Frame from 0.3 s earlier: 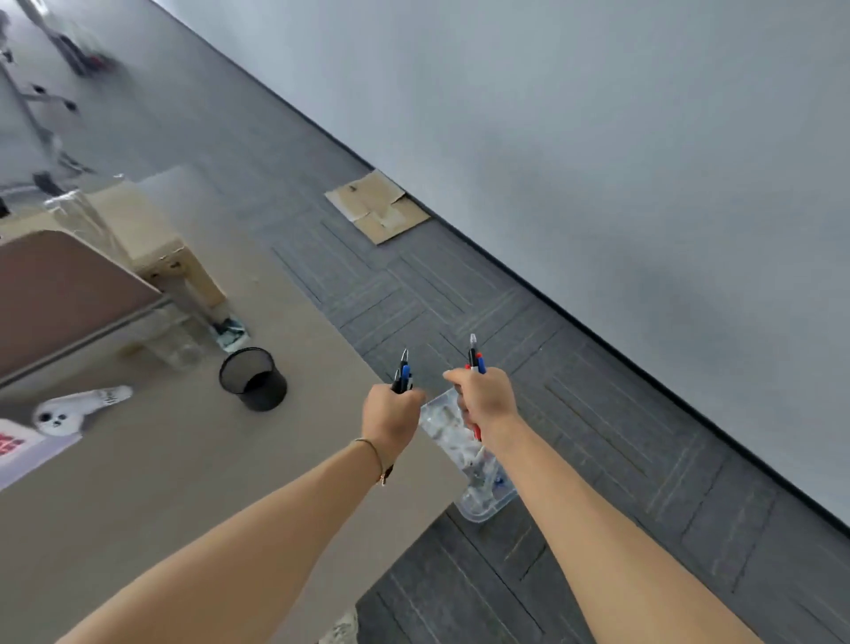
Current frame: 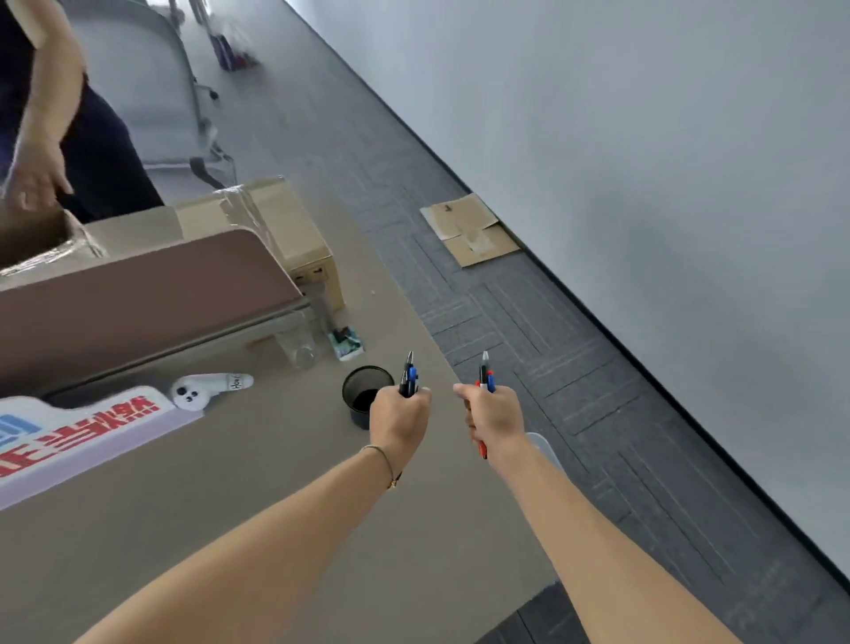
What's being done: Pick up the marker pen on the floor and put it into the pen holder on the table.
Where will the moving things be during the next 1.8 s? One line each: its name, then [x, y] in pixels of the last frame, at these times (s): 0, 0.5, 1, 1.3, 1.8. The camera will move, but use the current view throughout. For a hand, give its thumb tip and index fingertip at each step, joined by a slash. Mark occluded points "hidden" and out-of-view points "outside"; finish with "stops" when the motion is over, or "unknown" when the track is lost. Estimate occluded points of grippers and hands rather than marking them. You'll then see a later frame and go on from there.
bunch of black and blue pens: [408, 382] [330, 347] [348, 352] [374, 377] [363, 390]
bunch of red, blue and black pens: [485, 390] [408, 331] [402, 336] [399, 333] [381, 347]
left hand: [422, 396]/[409, 408] [346, 338]/[345, 347] [357, 336]/[362, 359] [360, 347]/[367, 360] [321, 364]/[339, 373]
right hand: [458, 392]/[477, 401] [387, 329]/[403, 337] [380, 334]/[397, 341] [377, 331]/[392, 339] [360, 344]/[368, 351]

